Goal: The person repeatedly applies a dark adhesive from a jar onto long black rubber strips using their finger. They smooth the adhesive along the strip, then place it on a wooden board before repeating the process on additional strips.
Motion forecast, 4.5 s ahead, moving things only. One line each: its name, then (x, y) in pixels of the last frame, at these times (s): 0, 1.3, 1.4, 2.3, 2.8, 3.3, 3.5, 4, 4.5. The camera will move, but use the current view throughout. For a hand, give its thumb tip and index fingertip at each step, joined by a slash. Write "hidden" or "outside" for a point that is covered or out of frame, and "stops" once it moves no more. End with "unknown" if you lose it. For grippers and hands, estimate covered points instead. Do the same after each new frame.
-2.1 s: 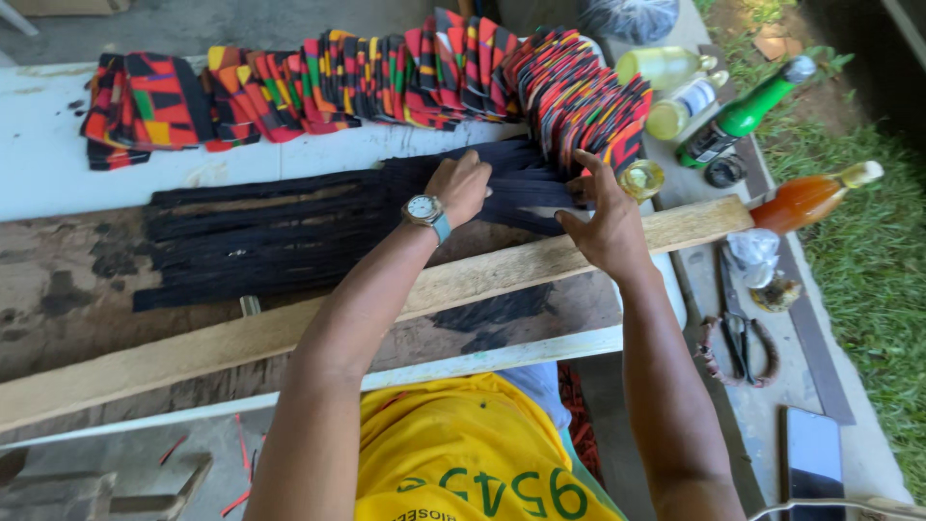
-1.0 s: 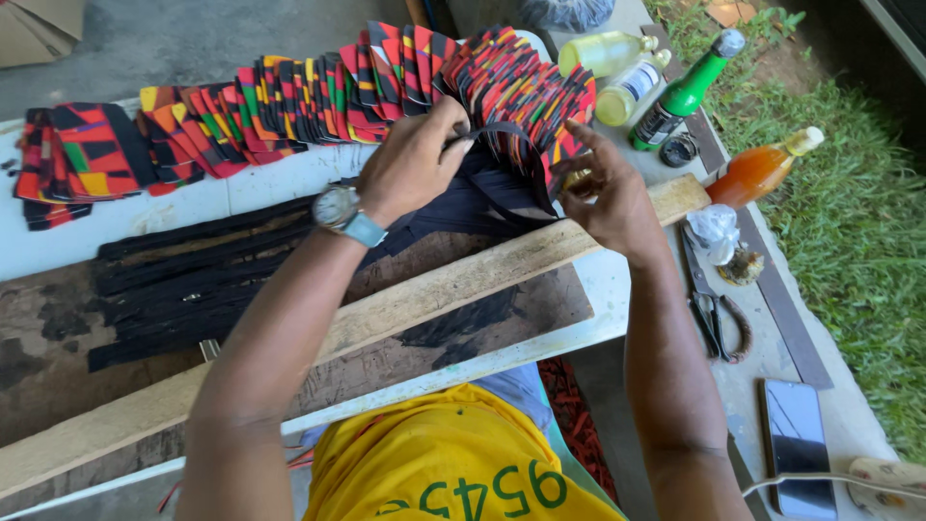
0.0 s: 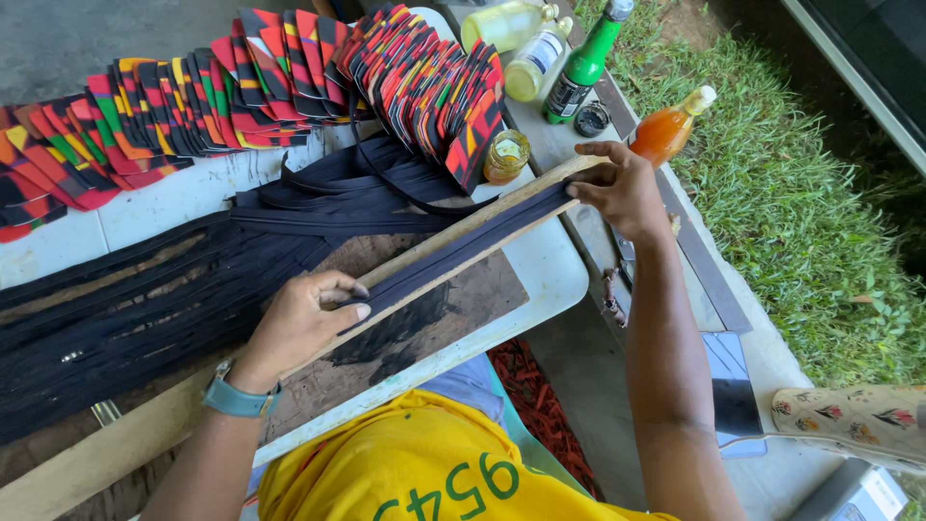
left hand: (366, 310)/(366, 295) (364, 306)/(350, 278) (366, 307)/(352, 280) (364, 310)/(351, 282) (365, 310)/(350, 281) (360, 312)/(345, 281) (361, 310)/(349, 279) (364, 304)/(351, 272) (359, 302)/(341, 271)
right hand: (571, 187)/(579, 148) (595, 209)/(579, 161) (613, 260)/(610, 166) (552, 291)/(549, 206) (541, 303)/(518, 232) (549, 201)/(526, 160) (551, 178)/(512, 153) (551, 176)/(510, 161) (564, 210)/(528, 169)

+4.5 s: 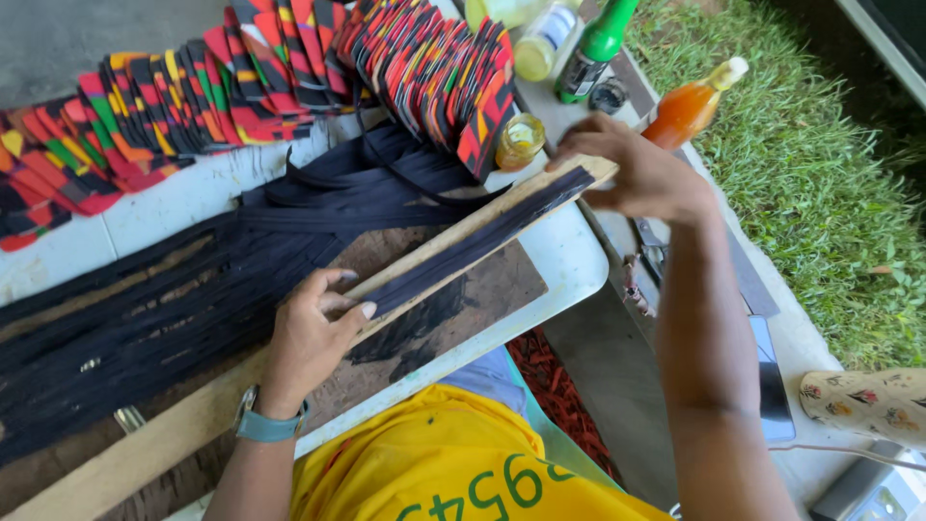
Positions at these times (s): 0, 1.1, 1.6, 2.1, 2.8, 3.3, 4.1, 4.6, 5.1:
left hand: (372, 307)/(351, 274) (380, 313)/(360, 275) (383, 313)/(365, 276) (381, 308)/(358, 268) (379, 307)/(354, 268) (380, 306)/(354, 266) (372, 303)/(345, 263) (372, 304)/(346, 265) (374, 289)/(357, 251)
right hand: (587, 210)/(551, 166) (497, 342)/(491, 260) (464, 356)/(465, 275) (543, 168)/(539, 137) (506, 316)/(515, 211) (470, 346)/(483, 252) (436, 368)/(419, 293) (453, 334)/(437, 282) (453, 294)/(428, 229)

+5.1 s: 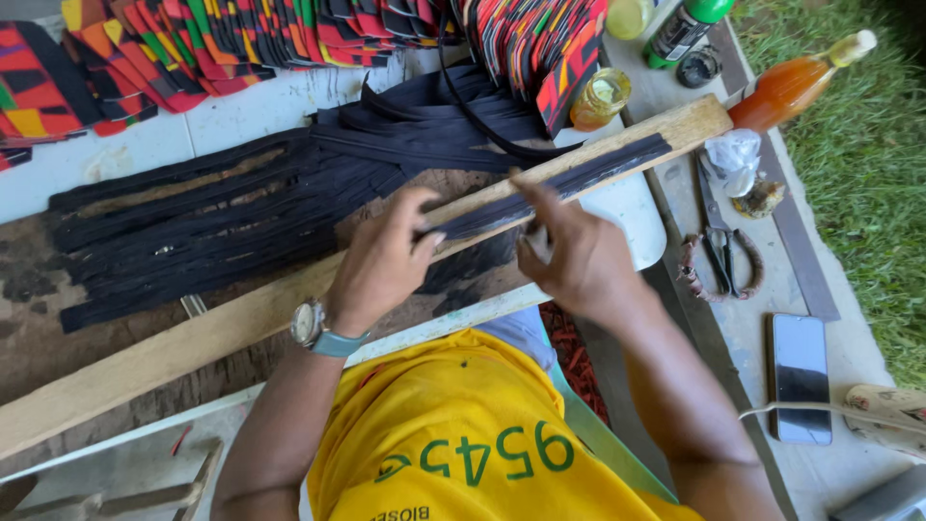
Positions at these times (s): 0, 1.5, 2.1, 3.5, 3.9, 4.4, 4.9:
black zipper-like strip: (544, 191) (572, 204) (586, 195) (560, 200) (574, 194) (561, 199) (561, 196)
left hand: (444, 232)/(433, 191) (475, 250)/(454, 193) (481, 245)/(458, 196) (451, 248)/(428, 206) (463, 242)/(438, 193) (454, 243)/(430, 194) (450, 237)/(428, 194)
right hand: (521, 248)/(510, 176) (691, 131)/(664, 81) (704, 120)/(647, 95) (680, 219)/(707, 140) (701, 210)/(738, 129) (686, 237)/(700, 158) (658, 248)/(673, 167)

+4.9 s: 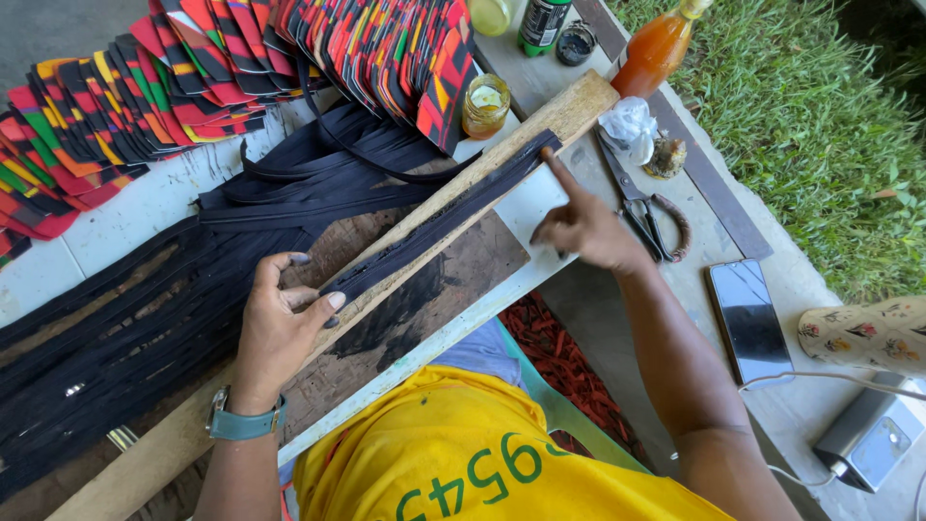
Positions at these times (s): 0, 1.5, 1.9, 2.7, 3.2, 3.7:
black zipper-like strip: (441, 221) (433, 223) (435, 229) (433, 231) (426, 228) (422, 231)
right hand: (548, 245)/(540, 162) (532, 131)/(484, 107) (545, 269)/(515, 161) (474, 304)/(460, 219) (430, 333)/(415, 247) (413, 352)/(405, 262)

